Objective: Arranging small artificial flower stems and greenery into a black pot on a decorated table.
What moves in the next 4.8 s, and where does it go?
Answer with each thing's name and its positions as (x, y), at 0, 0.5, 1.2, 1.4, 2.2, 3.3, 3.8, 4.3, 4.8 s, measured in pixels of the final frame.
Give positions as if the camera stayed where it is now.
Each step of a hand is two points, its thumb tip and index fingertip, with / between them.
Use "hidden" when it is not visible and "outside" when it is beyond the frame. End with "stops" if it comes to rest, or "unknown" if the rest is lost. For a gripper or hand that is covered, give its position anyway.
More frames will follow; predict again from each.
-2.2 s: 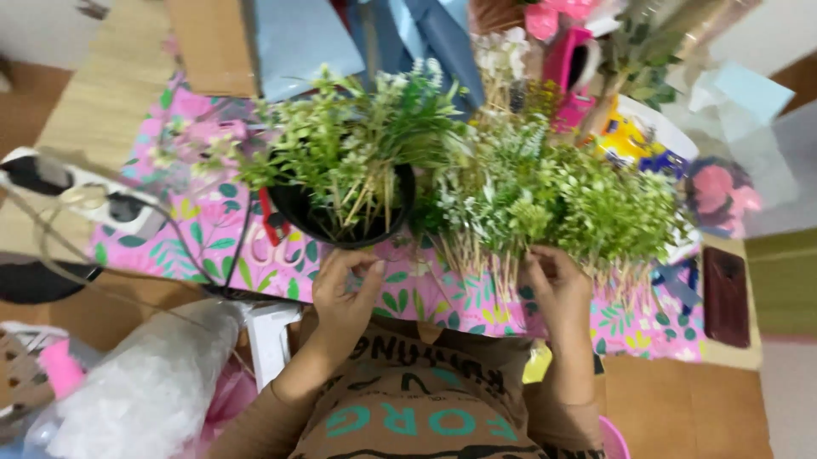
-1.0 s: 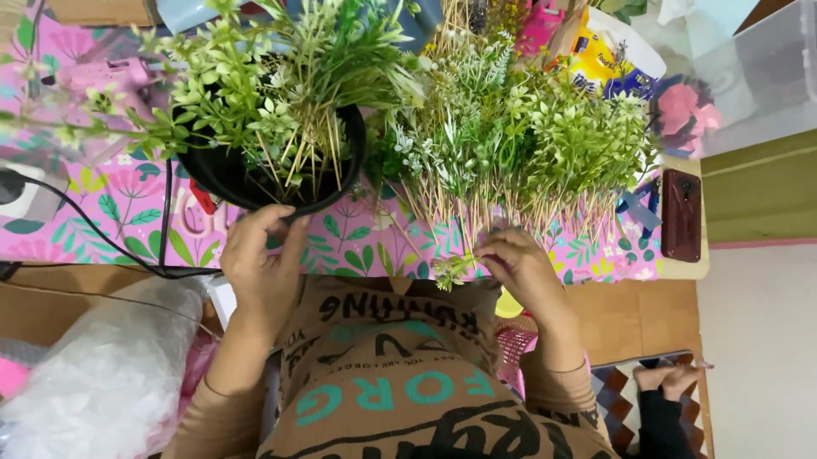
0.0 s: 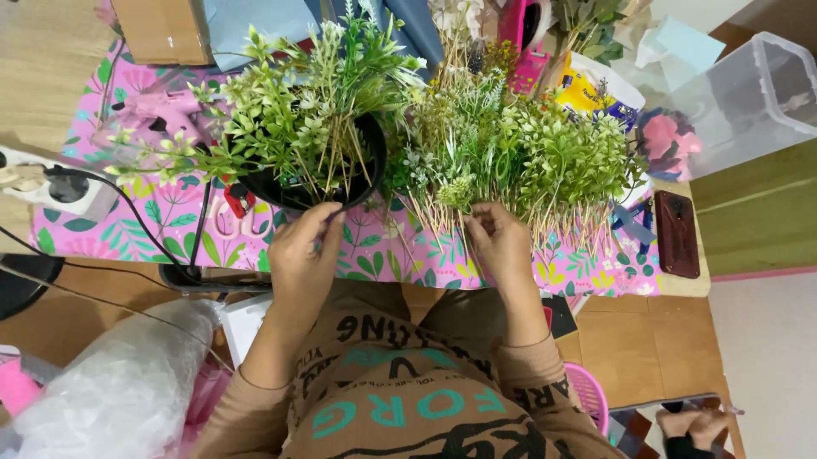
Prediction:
black plastic pot: (313, 163) (318, 159) (340, 169) (342, 178) (314, 187) (309, 171) (309, 171) (315, 177) (291, 179)
small yellow-green sprig on a stick: (457, 195) (469, 191) (512, 180) (510, 168) hidden hidden hidden hidden hidden
long pale green leafy stem: (160, 156) (160, 156) (160, 156) (160, 156) (160, 156) (208, 125) (359, 181) (480, 119) (384, 87)
left hand: (345, 217)/(343, 208) (342, 218)/(340, 206) (356, 214)/(352, 212) (357, 218)/(355, 218) (342, 239)/(331, 228) (188, 139)/(188, 139) (352, 201)/(344, 199) (372, 226)/(352, 194) (335, 229)/(336, 224)
right hand: (463, 223)/(471, 213) (468, 222)/(477, 211) (503, 218)/(507, 208) (503, 210)/(506, 197) (378, 161)/(378, 156) (421, 196)/(416, 187) (405, 249)/(396, 205) (460, 175)/(463, 171) (390, 137)/(393, 131)

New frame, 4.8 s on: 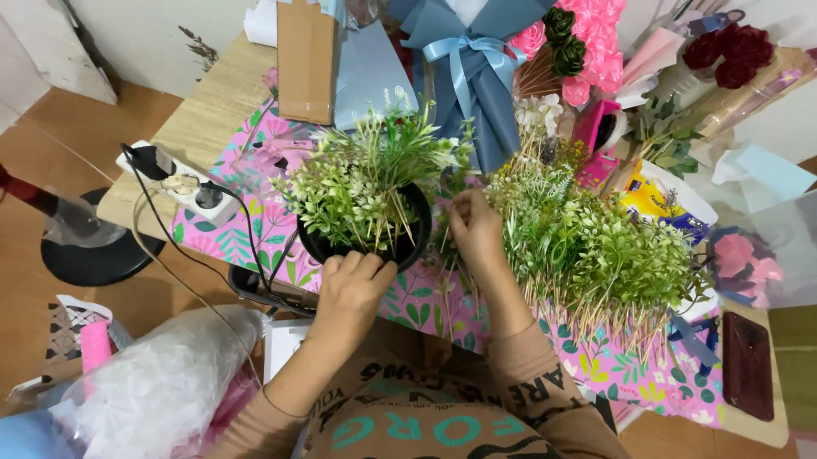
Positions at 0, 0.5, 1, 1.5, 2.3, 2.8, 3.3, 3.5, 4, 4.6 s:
green sprig with white spike tips: hidden hidden hidden (438, 158) (469, 144) (545, 92) (452, 149) (447, 160) hidden hidden
blue-green leafy sprig: hidden hidden hidden hidden hidden hidden hidden hidden (429, 165) (430, 147)
left hand: (389, 275)/(391, 271) (390, 244)/(382, 249) (375, 229)/(371, 238) (387, 240)/(385, 242) (387, 195)/(388, 182) (365, 188)/(360, 179) (365, 191)/(357, 181) (370, 187)/(366, 175) (389, 185)/(382, 175) (388, 181)/(387, 166)
right hand: (453, 207)/(457, 203) (420, 210)/(422, 207) (416, 231)/(414, 226) (401, 215)/(399, 206) (416, 193)/(425, 174) (500, 161)/(504, 153) (440, 202)/(449, 185) (471, 182)/(470, 179) (380, 213)/(379, 194) (386, 218)/(379, 208)

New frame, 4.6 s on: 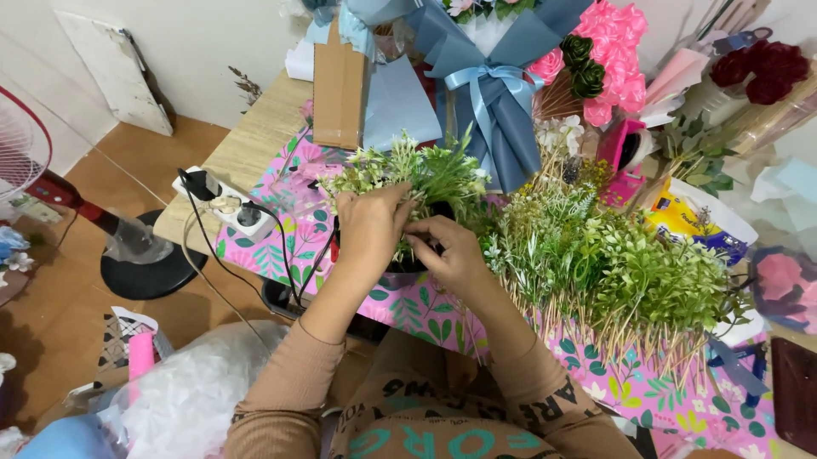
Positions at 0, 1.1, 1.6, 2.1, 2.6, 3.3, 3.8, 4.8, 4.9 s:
black plastic pot: (401, 235) (401, 235) (387, 226) (378, 228) (379, 235) (384, 242) (384, 239) (393, 238) (393, 238)
blue-green leafy sprig: (449, 168) (455, 154) (518, 163) (463, 186) (459, 189) hidden hidden hidden hidden
narrow-leaved green sprig with pale tips: hidden hidden hidden hidden (398, 159) (389, 167) (379, 169) (413, 156) (417, 142)
left hand: (411, 200)/(410, 187) (405, 220)/(402, 203) (407, 270)/(406, 270) (411, 273)/(410, 272) (405, 273)/(415, 273) (410, 278)/(419, 277) (410, 275)/(415, 272) (417, 224)/(415, 220) (409, 220)/(409, 218)
right hand: (408, 235)/(402, 226) (444, 207)/(445, 195) (507, 200)/(510, 186) (457, 218)/(463, 203) (463, 203)/(464, 201) (397, 199)/(398, 201) (390, 200)/(397, 199) (422, 192)/(422, 190) (436, 179)/(424, 168)

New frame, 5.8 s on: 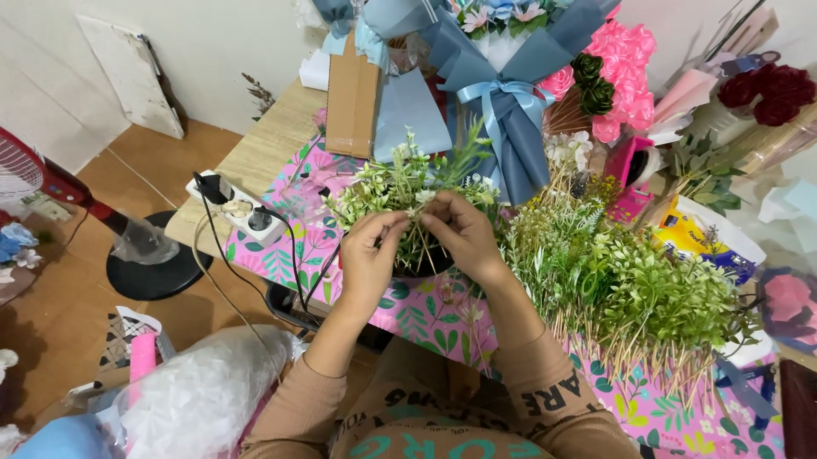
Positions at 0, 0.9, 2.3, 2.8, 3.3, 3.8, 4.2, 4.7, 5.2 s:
narrow-leaved green sprig with pale tips: (460, 163) (621, 152) (475, 188) hidden hidden hidden hidden hidden hidden
feathery olive sprig on a stick: hidden (441, 203) (423, 222) (426, 221) (446, 216) (435, 215) (437, 222) stops
frosted pale green sprig on a stick: hidden hidden (414, 179) (414, 179) (422, 190) (355, 210) (385, 213) (562, 303) (782, 331)
left hand: (406, 222)/(409, 214) (422, 224)/(414, 218) (421, 264)/(402, 216) (441, 260)/(414, 216) (431, 257)/(434, 257) (276, 262)/(270, 267) (310, 256)/(308, 260) (479, 315)/(482, 319) (504, 373)/(512, 369)
right hand: (427, 214)/(423, 207) (554, 170)/(558, 156) (426, 245)/(430, 244) (446, 251)/(445, 237) (464, 240)/(462, 223) (442, 250)/(440, 234) (441, 252)/(450, 224) (510, 317)/(503, 309) (683, 361)/(689, 360)

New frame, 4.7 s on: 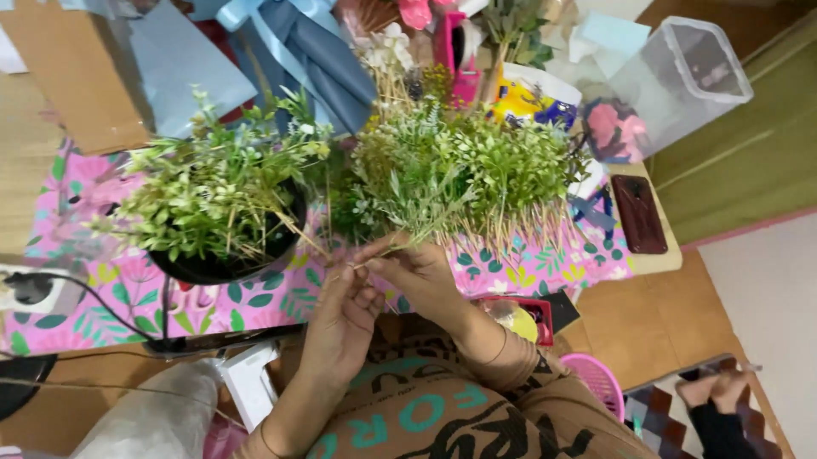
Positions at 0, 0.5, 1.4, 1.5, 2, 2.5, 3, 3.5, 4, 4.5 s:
feathery olive sprig on a stick: (266, 189) (266, 189) (266, 189) (266, 189) (266, 189) (266, 189) (266, 189) (271, 199) (280, 174) (285, 176)
frosted pale green sprig on a stick: (415, 223) (592, 167) (392, 193) (391, 191) (404, 187) (397, 185) hidden hidden hidden hidden
white-tipped flower sprig: hidden hidden hidden hidden hidden hidden hidden (240, 209) (213, 236) (243, 237)
left hand: (348, 269)/(354, 270) (397, 310)/(404, 301) (355, 307)/(362, 303) (352, 306)/(359, 303) (335, 310)/(346, 302) (314, 316)/(324, 304) (236, 237)/(221, 240) (238, 228)/(238, 243) (199, 249)/(209, 257) (230, 240)/(234, 237)
right hand: (372, 261)/(362, 256) (535, 224)/(538, 221) (409, 230)/(410, 210) (410, 230)/(411, 210) (424, 216)/(425, 199) (419, 218)/(424, 194) (362, 218)/(357, 206) (320, 237)/(310, 217) (299, 219)/(289, 211) (248, 199)/(242, 179)

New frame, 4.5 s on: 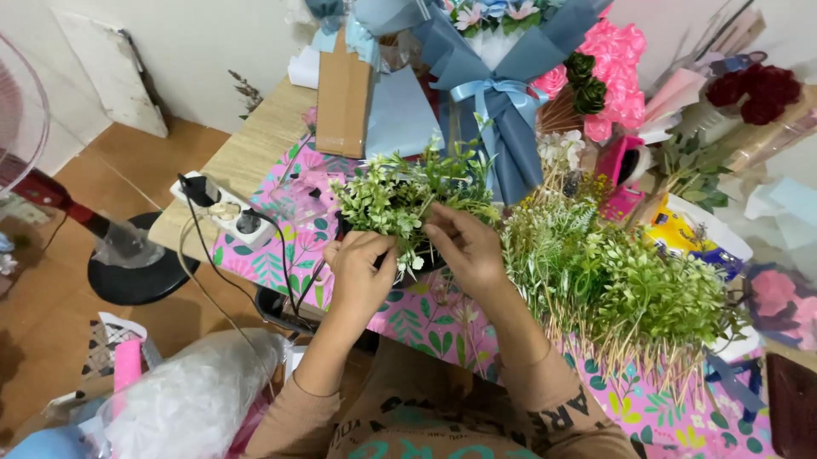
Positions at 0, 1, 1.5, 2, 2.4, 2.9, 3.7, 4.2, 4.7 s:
white-tipped flower sprig: (406, 252) (391, 275) (378, 276) (364, 271) (353, 267) (383, 272) (401, 266) (420, 281) (449, 279)
green leafy sprig on a stick: (440, 185) outside (757, 349) (711, 327) hidden hidden hidden hidden hidden
thin grey-green sprig on a stick: hidden hidden hidden hidden hidden (441, 241) (578, 270) (533, 279) (531, 268)
left hand: (396, 250)/(401, 250) (375, 261)/(403, 236) (398, 237)/(388, 230) unknown
right hand: (432, 227)/(431, 211) (754, 367)/(762, 370) (726, 382)/(737, 377) (693, 370)/(711, 365) (692, 363)/(742, 356) (480, 282)/(477, 254) (559, 307)/(562, 294) (510, 327)/(521, 315) (513, 325)/(527, 312)

